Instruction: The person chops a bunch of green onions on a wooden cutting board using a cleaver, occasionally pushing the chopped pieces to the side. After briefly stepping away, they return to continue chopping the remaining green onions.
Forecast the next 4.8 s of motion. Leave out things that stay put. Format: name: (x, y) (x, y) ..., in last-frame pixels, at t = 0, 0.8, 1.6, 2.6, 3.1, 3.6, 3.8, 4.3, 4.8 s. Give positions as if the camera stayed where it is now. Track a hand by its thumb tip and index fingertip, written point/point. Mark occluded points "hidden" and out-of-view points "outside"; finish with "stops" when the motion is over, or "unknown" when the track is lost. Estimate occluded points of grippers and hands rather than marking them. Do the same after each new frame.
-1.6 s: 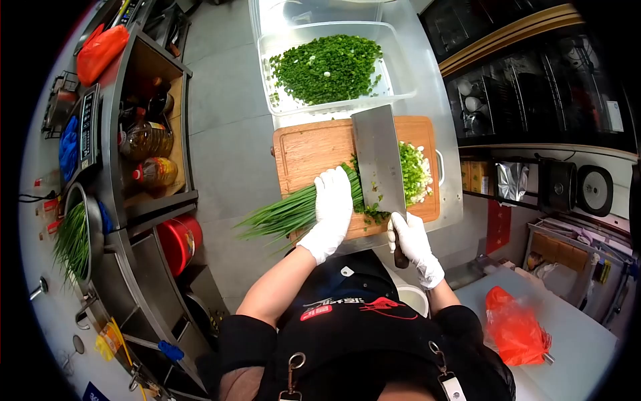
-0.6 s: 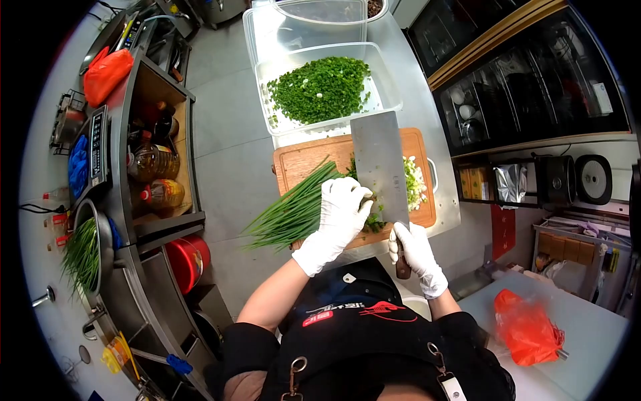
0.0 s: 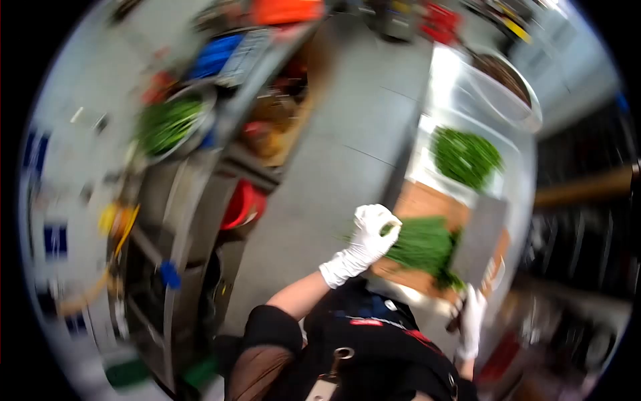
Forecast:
steel cleaver: (477, 249) (469, 240) (480, 262) (465, 254) (453, 254) (454, 236) (461, 242) (456, 245) (462, 246)
bunch of green onions: (416, 244) (416, 244) (408, 241) (404, 243) stops
left hand: (396, 228)/(394, 226) (171, 211)/(167, 200) (431, 283)/(449, 234) (433, 262)/(444, 229) (432, 266)/(442, 228) (431, 265)/(439, 231) (429, 264)/(441, 232) (425, 269)/(444, 239) (426, 269)/(443, 239)
right hand: (469, 286)/(467, 296) (465, 285)/(459, 297) (466, 304)/(458, 308) (458, 303)/(455, 305) (448, 298)/(447, 301) (445, 274)/(441, 280) (450, 280)/(443, 285) (452, 287)/(449, 291) (453, 289)/(449, 293)

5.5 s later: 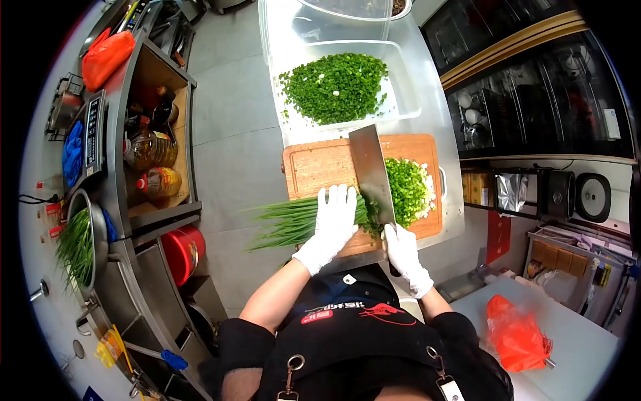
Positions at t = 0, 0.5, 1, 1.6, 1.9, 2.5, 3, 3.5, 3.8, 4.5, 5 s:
steel cleaver: (374, 180) (368, 191) (370, 179) (360, 185) (374, 180) (372, 193) (372, 181) (372, 196) (370, 184) (361, 182) (369, 192)
left hand: (355, 227)/(350, 188) (355, 227)/(347, 189) (354, 229)/(347, 189) (355, 228)/(347, 190) (357, 227)/(347, 189) (352, 211)/(343, 183) (347, 207)/(340, 184) stops
right hand: (386, 227)/(385, 236) (388, 239)/(389, 243) (383, 227)/(382, 230) (381, 229)/(383, 234) (390, 229)/(388, 237) (389, 243)/(390, 246) (387, 233)/(387, 233) (385, 246)/(386, 249) (381, 232)/(381, 237) (373, 229)/(373, 235) (383, 242)/(382, 248)

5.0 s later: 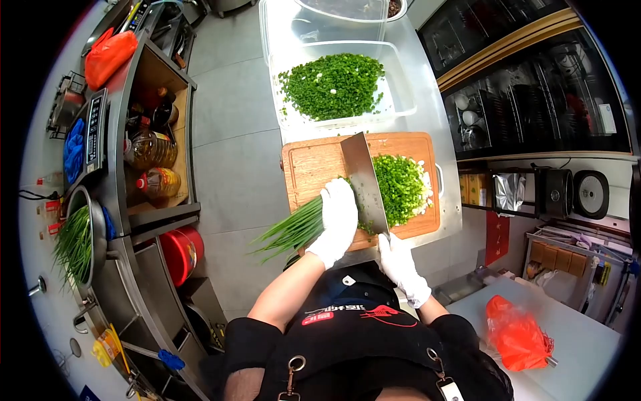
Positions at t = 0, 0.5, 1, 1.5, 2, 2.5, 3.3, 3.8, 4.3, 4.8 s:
steel cleaver: (367, 186) (362, 178) (375, 182) (362, 181) (369, 190) (371, 185) (368, 187) (357, 175) (367, 185) (359, 184)
left hand: (346, 199)/(339, 179) (344, 199)/(338, 179) (353, 211)/(354, 188) (348, 211)/(347, 188) (349, 211)/(347, 188) (348, 210)/(346, 189) (349, 210)/(346, 189) (347, 210)/(344, 189) (347, 202)/(341, 181) (340, 205)/(334, 184)
right hand: (381, 236)/(380, 242) (371, 226)/(371, 228) (390, 230)/(389, 234) (378, 227)/(380, 233) (390, 238)/(391, 241) (389, 234)/(388, 238) (388, 236)/(388, 240) (373, 221)/(374, 227) (385, 235)/(385, 240) (376, 227)/(377, 233)

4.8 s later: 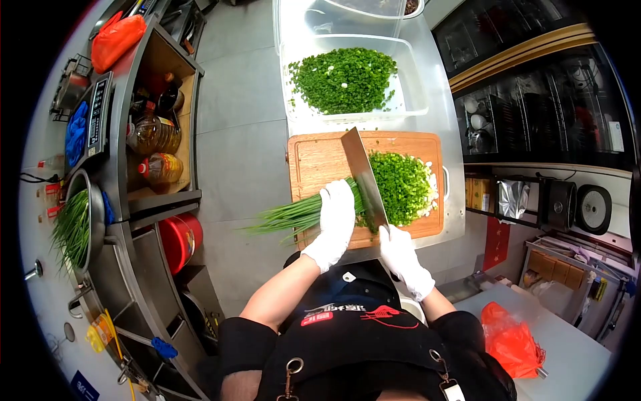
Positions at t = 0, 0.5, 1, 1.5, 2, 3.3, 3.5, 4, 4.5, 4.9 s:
steel cleaver: (366, 181) (373, 183) (369, 176) (365, 184) (369, 181) (375, 183) (376, 189) (382, 179) (373, 187) (368, 174)
right hand: (379, 227)/(380, 233) (387, 237)/(386, 241) (379, 225)/(378, 236) (375, 233)/(375, 238) (385, 234)/(384, 241) (391, 236)/(390, 240) (390, 245)/(390, 248) (391, 230)/(387, 244) (385, 239)/(383, 242) (376, 222)/(375, 228)

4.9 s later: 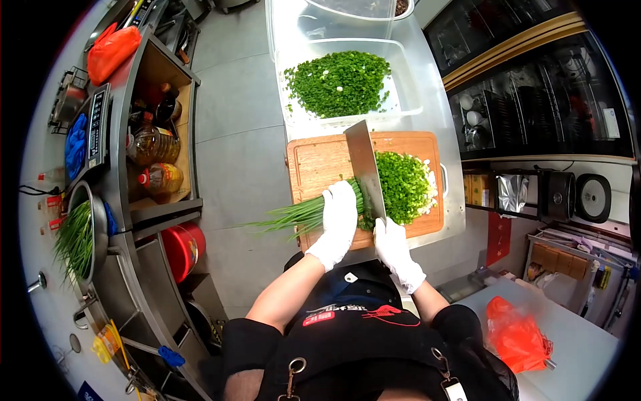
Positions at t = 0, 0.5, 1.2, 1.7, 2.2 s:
steel cleaver: (367, 174) (371, 187) (370, 185) (369, 177) (364, 186)
right hand: (377, 221)/(377, 228) (385, 238)/(384, 241) (384, 234)/(384, 241) (379, 223)/(377, 233) (377, 235)/(377, 241)

